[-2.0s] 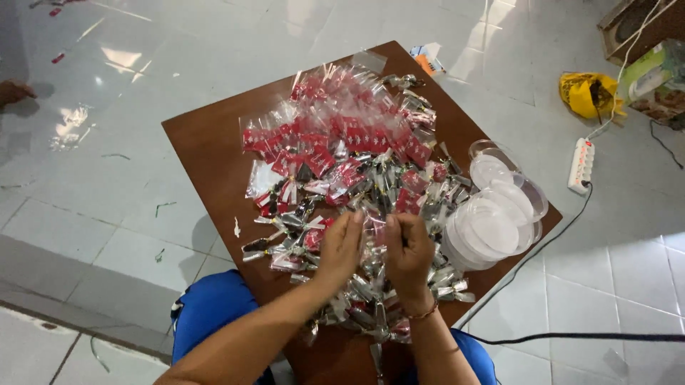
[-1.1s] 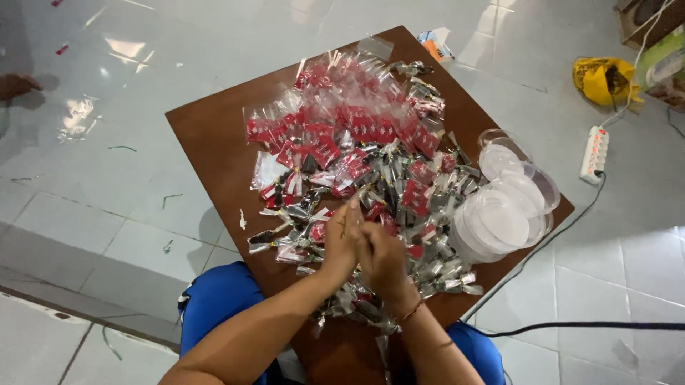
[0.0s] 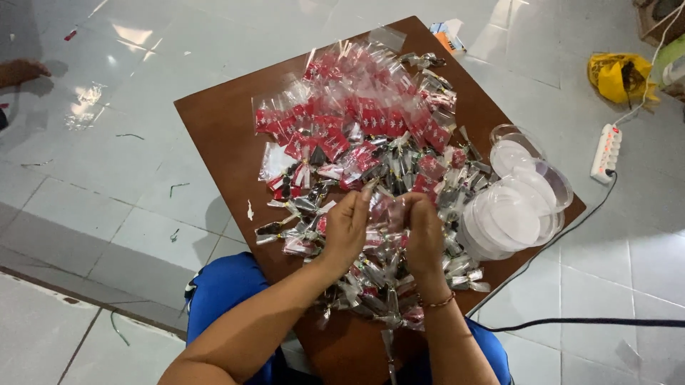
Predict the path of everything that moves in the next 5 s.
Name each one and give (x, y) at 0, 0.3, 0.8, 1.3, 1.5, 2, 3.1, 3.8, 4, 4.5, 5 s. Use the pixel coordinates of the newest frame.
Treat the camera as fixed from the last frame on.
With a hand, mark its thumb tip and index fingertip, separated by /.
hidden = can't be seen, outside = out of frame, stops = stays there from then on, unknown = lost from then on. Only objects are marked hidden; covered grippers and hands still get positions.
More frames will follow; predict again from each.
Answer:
small clear plastic bag: (385, 211) (376, 215) (384, 215) (379, 219) (378, 219) (375, 223) (372, 224) (381, 218) (383, 217) (371, 217) (380, 214)
left hand: (369, 192)/(370, 222) (376, 199)/(378, 227) (372, 199)/(378, 228) (379, 202)/(383, 218) (371, 201)/(374, 224) (375, 197)/(377, 228) (371, 195)/(373, 226) (398, 235)/(396, 209) (385, 199)/(377, 190) (372, 196)/(375, 221) (383, 195)/(382, 221)
right hand: (415, 201)/(393, 215) (367, 224)/(375, 228) (397, 208)/(395, 215) (382, 212)/(382, 216) (382, 214)/(381, 221) (366, 226)/(368, 227) (357, 229)/(361, 230) (389, 208)/(390, 217) (424, 197)/(392, 209) (367, 224)/(370, 224) (391, 202)/(389, 213)

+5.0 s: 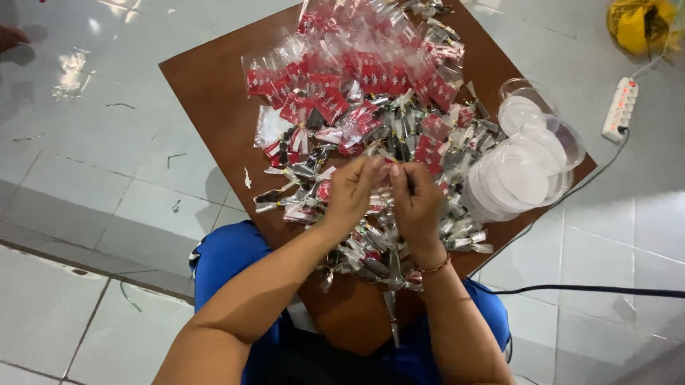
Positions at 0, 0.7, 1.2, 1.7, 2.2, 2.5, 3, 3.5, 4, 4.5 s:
small clear plastic bag: (382, 178) (380, 184) (355, 139) (371, 164) (392, 178) (389, 178) (392, 180) (391, 180) (395, 181) (393, 190)
small red packet: hidden hidden hidden (400, 158) (448, 167) (417, 163) (421, 170) (419, 169) (408, 178) (396, 189)
left hand: (384, 157)/(384, 184) (390, 167)/(396, 157) (349, 140)/(346, 124) (372, 156)/(377, 148) (393, 174)/(398, 160) (391, 177)/(398, 160) (392, 181)/(399, 161) (390, 181)/(398, 161) (389, 184)/(399, 167) (389, 185)/(399, 170)
right hand: (394, 164)/(391, 176) (384, 181)/(391, 173) (355, 177)/(360, 183) (400, 169)/(403, 164) (440, 168)/(448, 157) (430, 170)/(431, 161) (440, 172)/(435, 167) (438, 172)/(431, 169) (431, 176)/(416, 171) (397, 196)/(402, 190)

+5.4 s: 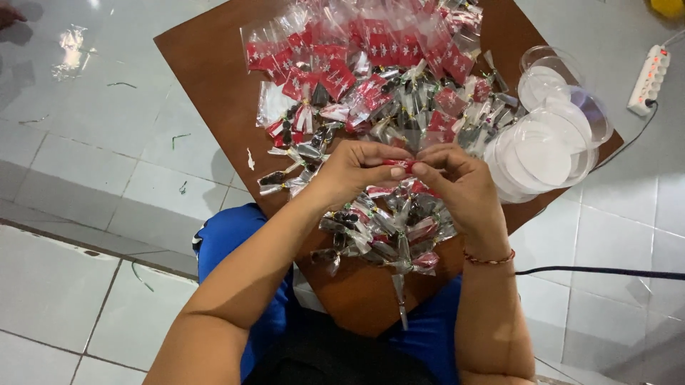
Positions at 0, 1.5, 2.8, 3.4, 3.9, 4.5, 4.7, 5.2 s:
small clear plastic bag: (396, 171) (371, 130) (392, 144) (398, 147) (400, 152) (411, 171) (411, 173) (412, 178)
small red packet: (398, 165) (377, 127) (388, 143) (394, 144) (397, 152) (405, 177) (405, 179) (406, 185)
small red packet: hidden hidden (440, 146) (449, 130) (429, 141) (416, 164) (414, 168) (406, 173)
left hand: (401, 174)/(407, 152) (373, 125)/(371, 111) (382, 141)/(381, 126) (388, 144)/(388, 129) (392, 154)/(392, 139) (402, 179)/(407, 160) (403, 181)/(412, 162) (406, 190)/(412, 171)
right hand: (413, 167)/(420, 170) (379, 167)/(380, 162) (423, 150)/(434, 154) (461, 141)/(463, 135) (439, 148)/(446, 135) (423, 170)/(429, 147) (423, 168)/(422, 155) (416, 173)/(423, 166)

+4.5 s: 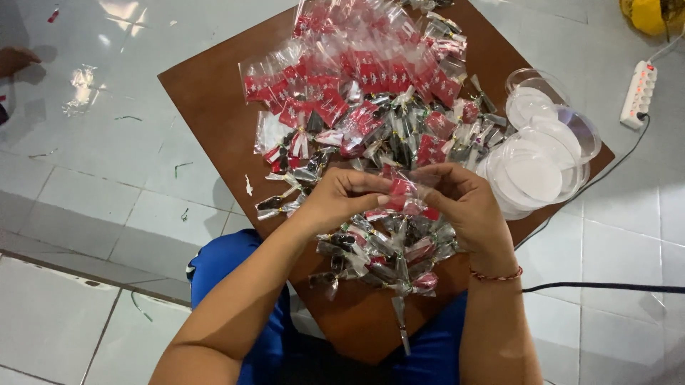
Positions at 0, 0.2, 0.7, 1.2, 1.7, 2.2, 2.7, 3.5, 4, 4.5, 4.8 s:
small clear plastic bag: (398, 194) (398, 196) (399, 201) (393, 200) (347, 154) (347, 149) (358, 163) (363, 163) (367, 168) (378, 179) (390, 186)
small red packet: (393, 200) (392, 202) (393, 208) (389, 208) (347, 156) (347, 149) (358, 163) (363, 161) (367, 166) (372, 176) hidden
small red packet: (402, 187) (401, 190) (394, 196) (386, 195) hidden hidden hidden hidden hidden hidden hidden
small red packet: hidden hidden hidden hidden hidden hidden hidden (430, 153) (426, 152) (408, 167) (407, 173)
left hand: (389, 202)/(394, 183) (390, 204)/(398, 185) (392, 213)/(398, 194) (395, 211)/(402, 195) (351, 157)/(350, 144) (355, 149)/(353, 138) (367, 162)/(365, 150) (363, 163)/(358, 149) (372, 169)/(368, 153) (376, 179)/(375, 164) (382, 179)/(389, 167)
right hand: (410, 192)/(415, 170) (409, 190)/(407, 178) (404, 195)/(410, 189) (400, 200)/(402, 191) (407, 191)/(407, 180) (346, 202)/(345, 190) (353, 211)/(355, 199) (436, 167)/(446, 150) (433, 165)/(437, 153) (418, 173)/(426, 161) (413, 179)/(428, 171)

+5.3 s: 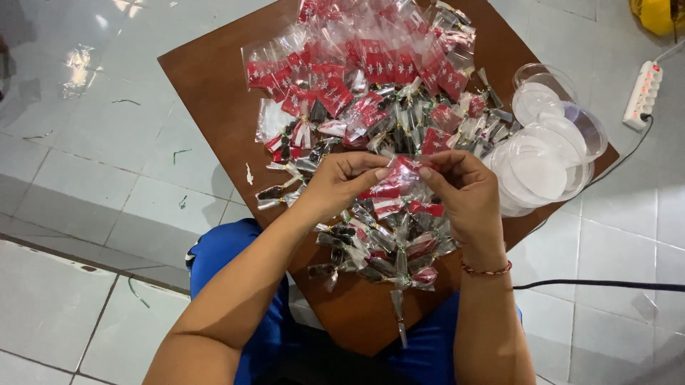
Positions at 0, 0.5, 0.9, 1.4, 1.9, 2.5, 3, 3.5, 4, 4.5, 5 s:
small clear plastic bag: (396, 178) (394, 179) (388, 182) (386, 185) (385, 185) (383, 185) (384, 187) (377, 194) (391, 180) (385, 181) (227, 87)
small red packet: (406, 168) (398, 171) (391, 171) (391, 176) (390, 178) (385, 178) (383, 180) (378, 192) (393, 180) (386, 180) (241, 91)
left hand: (386, 172)/(394, 160) (386, 176)/(390, 168) (394, 186)/(392, 169) (397, 192)/(398, 170) (393, 195)/(396, 175) (392, 196)/(395, 178) (391, 199)/(392, 184) (390, 187)/(395, 175) (383, 177)/(384, 167) (369, 176)/(371, 165) (226, 94)/(225, 92)
right hand: (417, 169)/(427, 162) (407, 174)/(422, 173) (402, 179)/(408, 165) (397, 182)/(402, 169) (400, 183)/(400, 174) (398, 187)/(399, 181) (399, 184)/(398, 183) (396, 185)/(402, 187) (415, 166)/(413, 159) (429, 162)/(426, 151) (415, 173)/(415, 164)

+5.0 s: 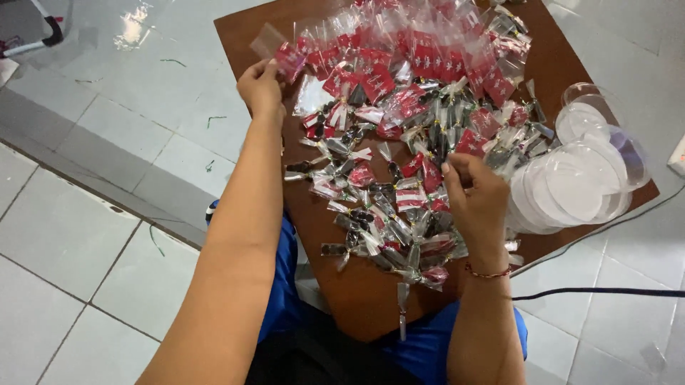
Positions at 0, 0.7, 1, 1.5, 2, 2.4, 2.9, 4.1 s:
small clear plastic bag: hidden hidden hidden (306, 95) (315, 82) (427, 145) (409, 171) (411, 174)
left hand: (273, 63)/(273, 60) (318, 109)/(300, 101) (309, 92)/(298, 93) (304, 83)/(299, 104) (317, 60)/(317, 52) (422, 130)/(427, 132) (403, 147)/(407, 175) (405, 149)/(408, 188)
right hand: (447, 166)/(448, 159) (439, 169)/(439, 167) (455, 168)/(450, 161) (490, 178)/(486, 168) (468, 172)/(464, 165) (437, 161)/(443, 137) (415, 161)/(416, 168) (422, 159)/(420, 169)

